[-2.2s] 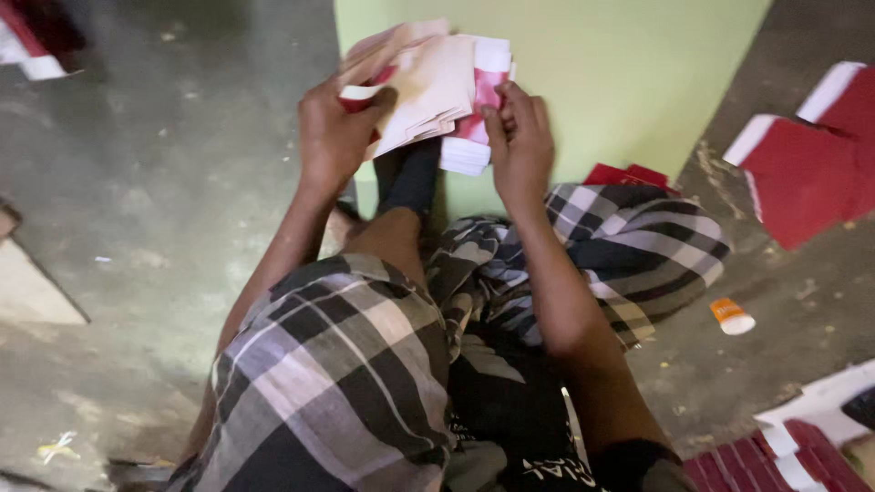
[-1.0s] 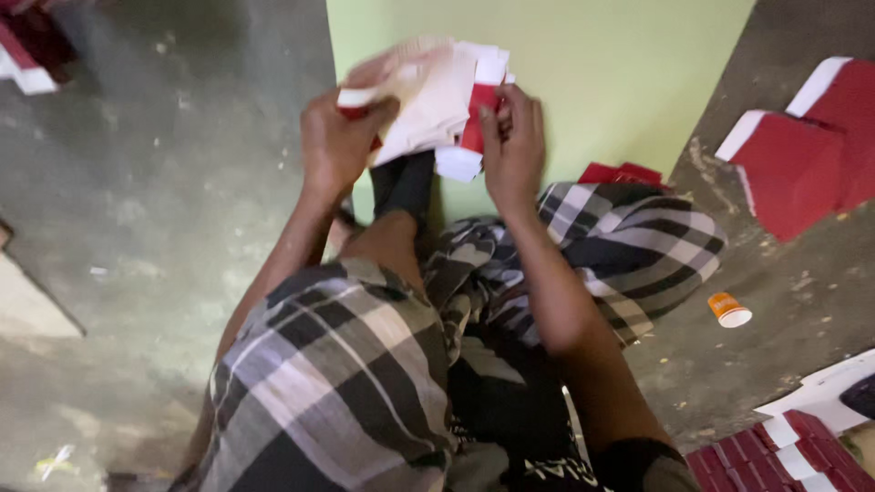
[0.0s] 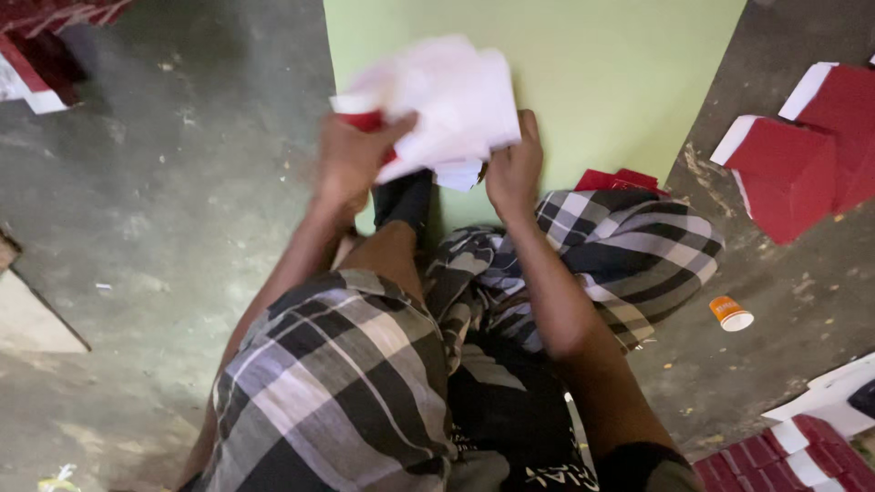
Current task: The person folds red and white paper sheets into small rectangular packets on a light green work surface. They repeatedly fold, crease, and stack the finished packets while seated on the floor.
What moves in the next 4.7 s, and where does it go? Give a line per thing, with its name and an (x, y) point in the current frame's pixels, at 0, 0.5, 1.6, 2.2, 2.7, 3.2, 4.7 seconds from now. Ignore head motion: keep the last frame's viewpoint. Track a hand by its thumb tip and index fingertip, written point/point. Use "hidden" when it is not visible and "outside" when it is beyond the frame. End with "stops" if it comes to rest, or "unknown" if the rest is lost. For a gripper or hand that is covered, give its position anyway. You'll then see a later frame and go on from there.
bunch of red and white paper sheets: (435, 107) (437, 128) (449, 129) (409, 112) (395, 97) (401, 105) (412, 82)
left hand: (412, 127)/(401, 115) (414, 130)/(401, 112) (414, 124)/(398, 120) (399, 119)/(385, 120) (375, 104)/(353, 101) (380, 101)/(365, 83) (398, 109)/(383, 107)
right hand: (494, 119)/(489, 117) (494, 115)/(490, 115) (486, 120)/(489, 104) (485, 122)/(491, 113) (483, 125)/(493, 105) (477, 127)/(487, 111) (491, 118)/(490, 114)

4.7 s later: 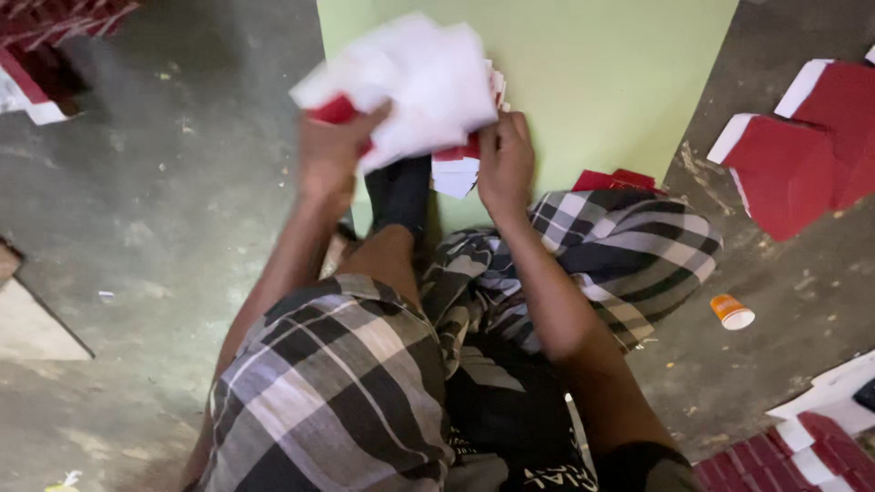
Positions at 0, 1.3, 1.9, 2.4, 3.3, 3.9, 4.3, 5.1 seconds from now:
bunch of red and white paper sheets: (407, 85) (374, 69) (438, 133) (432, 131) (408, 121) (377, 91) (375, 91) (389, 97)
left hand: (393, 111)/(379, 110) (377, 101)/(367, 95) (414, 130)/(391, 138) (413, 132)/(398, 140) (402, 121)/(385, 129) (368, 103)/(355, 98) (361, 104)/(353, 113) (376, 107)/(369, 92)
right hand: (486, 118)/(486, 114) (476, 124)/(478, 116) (489, 115)/(484, 114) (490, 123)/(488, 118) (479, 123)/(484, 111) (476, 131)/(481, 117) (474, 127)/(481, 109) (473, 141)/(477, 117)

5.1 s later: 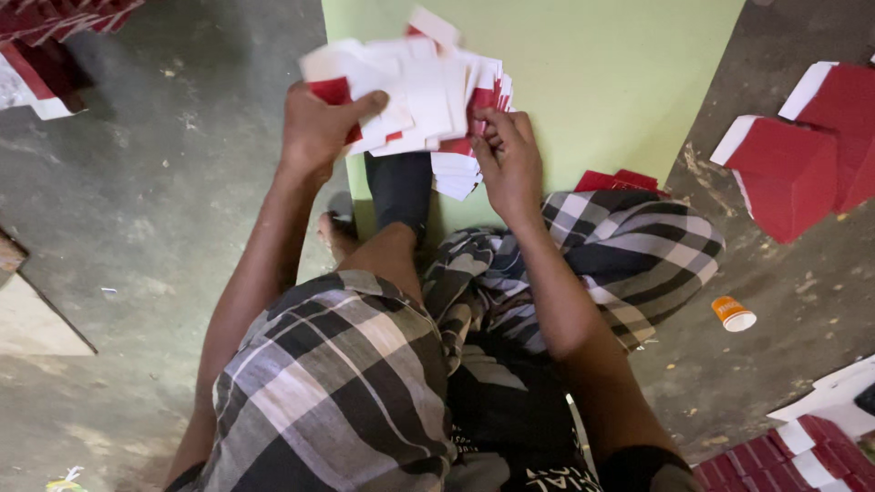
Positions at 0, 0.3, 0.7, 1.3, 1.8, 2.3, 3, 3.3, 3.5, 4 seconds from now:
bunch of red and white paper sheets: (394, 93) (437, 143) (409, 130) (428, 108) (357, 76) (352, 71) (420, 126) (419, 131) (423, 133) (431, 127)
red packet sheet with gold print: hidden hidden hidden hidden (435, 106) (446, 92) (487, 37) (495, 32) (563, 46) (491, 117)
left hand: (381, 103)/(374, 88) (407, 147)/(399, 148) (376, 121)/(365, 114) (397, 115)/(383, 113) (373, 99)/(368, 88) (347, 87)/(337, 71) (406, 130)/(397, 114) (403, 130)/(395, 113) (400, 127)/(389, 124) (406, 119)/(400, 105)
right hand: (477, 139)/(481, 114) (486, 130)/(488, 113) (483, 121)/(490, 109) (487, 122)/(488, 112) (482, 121)/(481, 118) (464, 148)/(478, 109) (484, 141)/(490, 118) (519, 32)/(554, 11) (523, 97)/(548, 76) (487, 136)/(535, 86)

